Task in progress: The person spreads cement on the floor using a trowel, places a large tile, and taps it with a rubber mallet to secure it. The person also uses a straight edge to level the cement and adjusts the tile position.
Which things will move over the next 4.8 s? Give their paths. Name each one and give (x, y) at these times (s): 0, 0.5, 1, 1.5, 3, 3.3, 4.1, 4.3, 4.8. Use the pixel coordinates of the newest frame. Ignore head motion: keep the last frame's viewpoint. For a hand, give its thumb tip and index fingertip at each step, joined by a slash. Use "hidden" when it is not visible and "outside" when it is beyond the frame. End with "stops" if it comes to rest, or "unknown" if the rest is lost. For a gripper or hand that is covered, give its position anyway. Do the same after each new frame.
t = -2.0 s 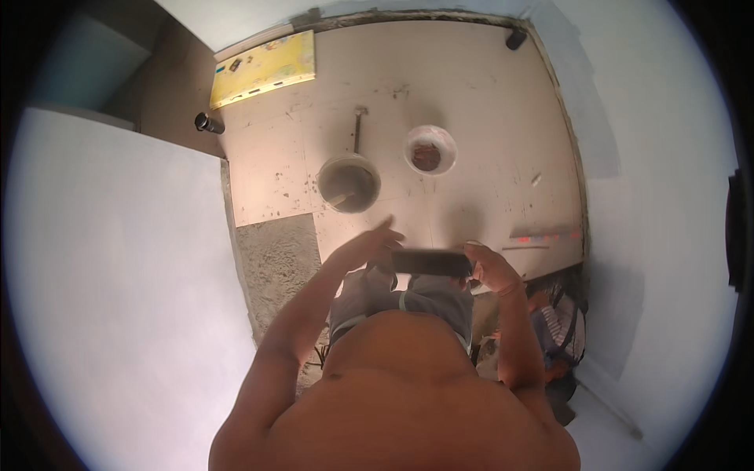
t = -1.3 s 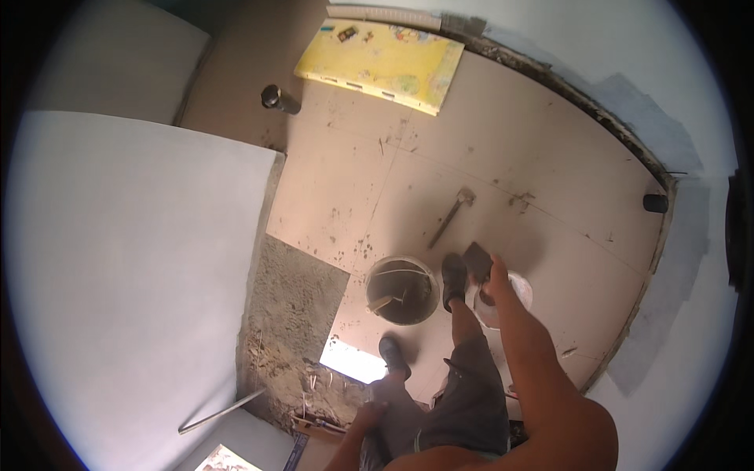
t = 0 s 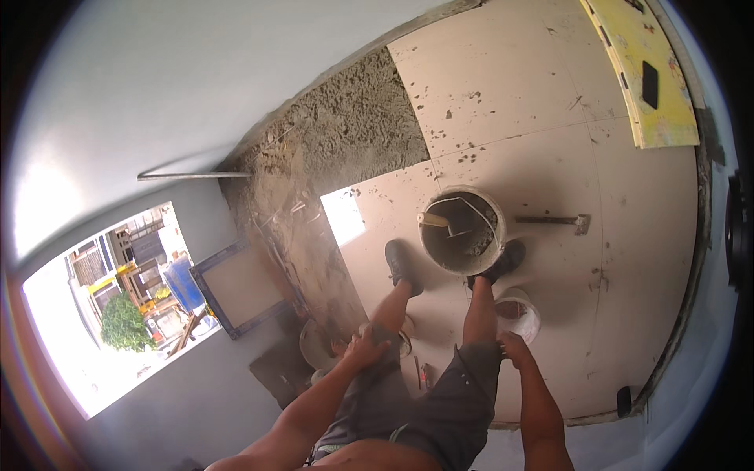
left hand: (390, 344)/(365, 323) (370, 338)/(348, 317) (348, 312)/(348, 305) (349, 301)/(353, 302) (302, 380)/(321, 375) (325, 372)/(335, 365) (269, 349)/(275, 340) (231, 335)/(232, 322) (223, 329)/(222, 316)
right hand: (501, 331)/(498, 336) (493, 321)/(500, 319) (463, 318)/(491, 313) (391, 303)/(403, 263) (217, 297)/(220, 293) (230, 353)/(233, 349) (284, 425)/(283, 420) (293, 430)/(292, 427) (296, 424)/(295, 425)

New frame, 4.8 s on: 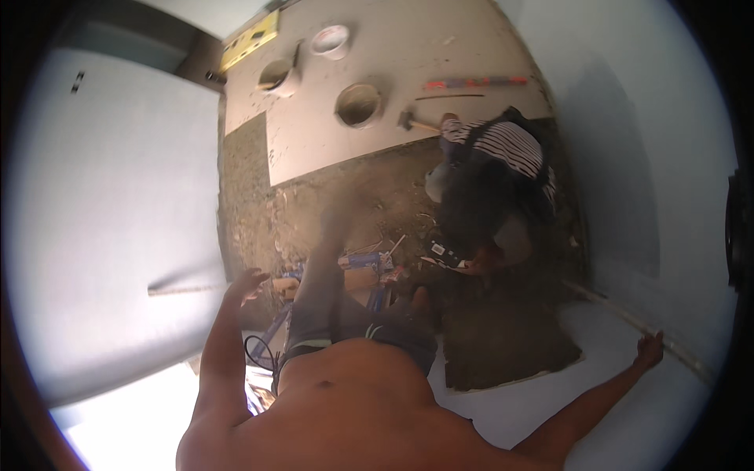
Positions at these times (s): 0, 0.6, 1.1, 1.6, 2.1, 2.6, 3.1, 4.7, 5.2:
long metal straight edge: (642, 327) (434, 130) (165, 37) (234, 132) (250, 146) (302, 123) (297, 117) (284, 155) (283, 169)
left hand: (267, 274)/(261, 272) (270, 243)/(270, 242) (246, 171)/(257, 164) (230, 144)/(246, 150) (272, 152)/(276, 158) (291, 122)/(289, 118) (290, 114)/(292, 110) (281, 158)/(280, 156) (284, 174)/(282, 172)

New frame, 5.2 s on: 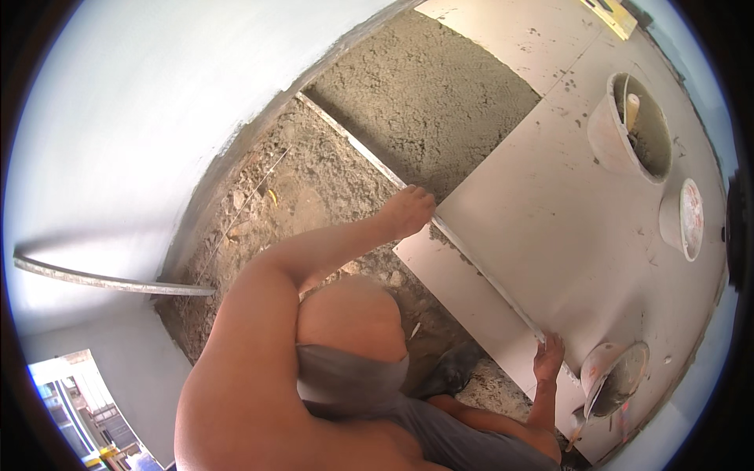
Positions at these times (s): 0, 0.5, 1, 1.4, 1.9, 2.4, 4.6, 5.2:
long metal straight edge: (438, 224) (429, 234) (423, 232) (441, 215) (427, 211) (422, 243) (70, 319) (115, 327)
left hand: (425, 220)/(425, 208) (416, 232)/(416, 222) (398, 220)/(404, 213) (420, 211)/(426, 202) (404, 199)/(410, 193) (398, 237)/(405, 231) unknown
right hand: (541, 345)/(546, 334) (540, 352)/(547, 341) (539, 354)/(545, 342) (541, 356)/(549, 347) (535, 346)/(542, 337) (544, 359)/(551, 350) (529, 78)/(517, 49) (654, 75)/(651, 53)

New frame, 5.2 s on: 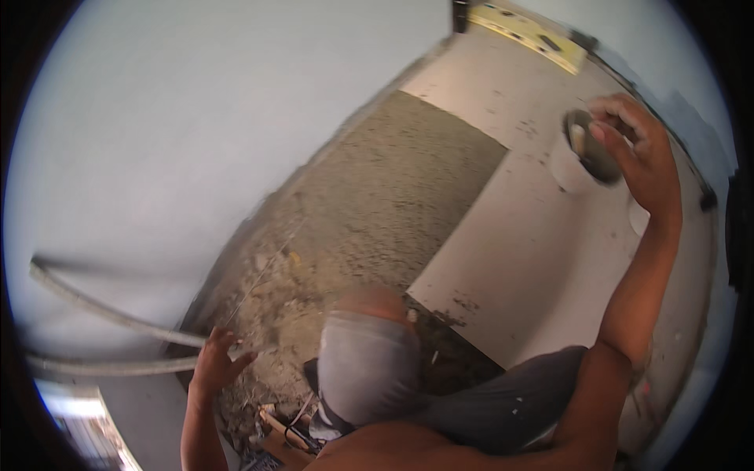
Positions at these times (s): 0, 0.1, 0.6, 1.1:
left hand: (254, 357)/(242, 340) (289, 336)/(282, 322) (300, 245)/(293, 239) (304, 233)/(299, 232)
right hand: (595, 127)/(595, 112) (667, 156)/(666, 143) (586, 397)/(596, 378) (589, 398)/(597, 383)

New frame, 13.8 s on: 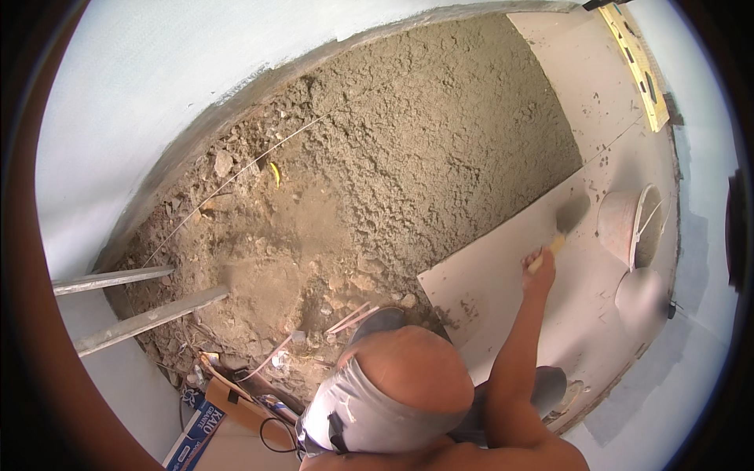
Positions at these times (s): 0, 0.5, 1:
wooden-handled trowel: (561, 234) (553, 305) (553, 305)
right hand: (546, 248)/(543, 250) (563, 315)/(570, 320) (522, 431)/(539, 422)

